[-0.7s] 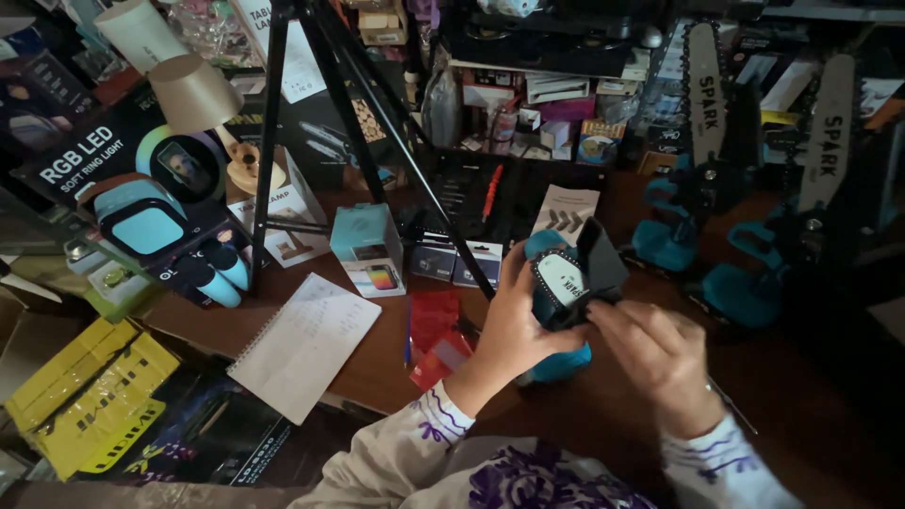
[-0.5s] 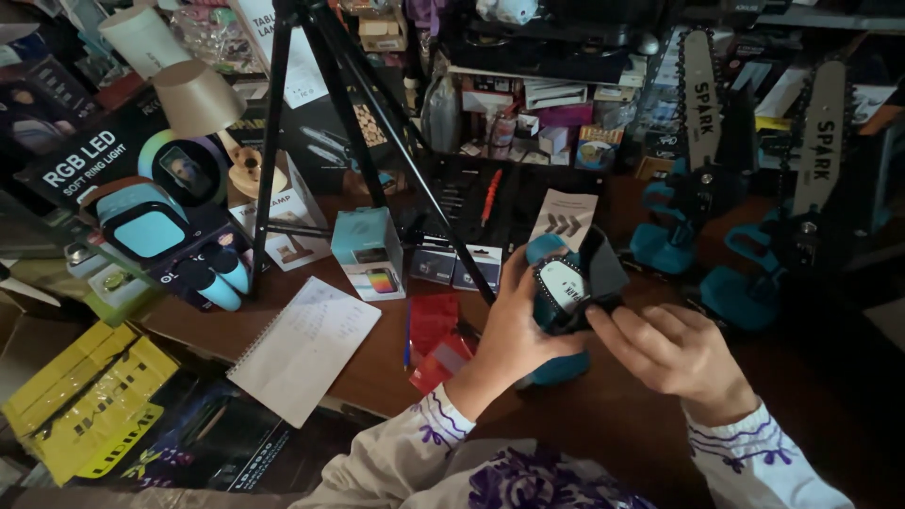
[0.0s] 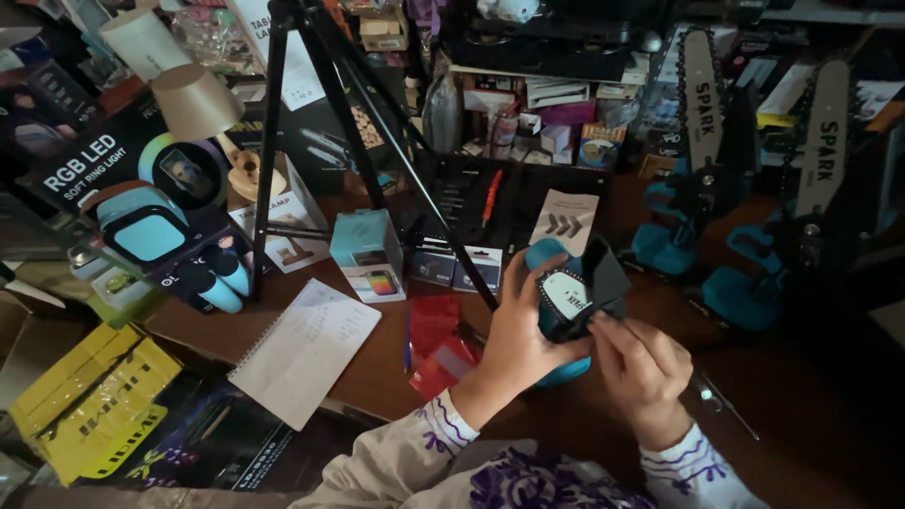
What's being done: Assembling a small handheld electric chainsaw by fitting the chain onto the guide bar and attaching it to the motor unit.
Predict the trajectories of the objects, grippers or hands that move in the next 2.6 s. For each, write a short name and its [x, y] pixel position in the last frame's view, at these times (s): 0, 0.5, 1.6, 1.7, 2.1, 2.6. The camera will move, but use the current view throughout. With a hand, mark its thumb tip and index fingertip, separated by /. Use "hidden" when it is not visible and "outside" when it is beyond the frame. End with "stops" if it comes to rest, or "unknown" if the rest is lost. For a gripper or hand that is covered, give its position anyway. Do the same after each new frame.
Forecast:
small teal and black electric chainsaw: [573, 303] [575, 305] [590, 292] [607, 286] [590, 249] [540, 234]
left hand: [597, 343]/[563, 259] [594, 340]/[563, 259] [577, 320]/[566, 298] [591, 308]/[581, 287] [574, 264]/[573, 239] [540, 256]/[529, 233]
right hand: [596, 322]/[601, 320] [634, 335]/[636, 321] [585, 342]/[603, 337] [598, 332]/[618, 327] [582, 290]/[606, 284] [553, 275]/[568, 259]

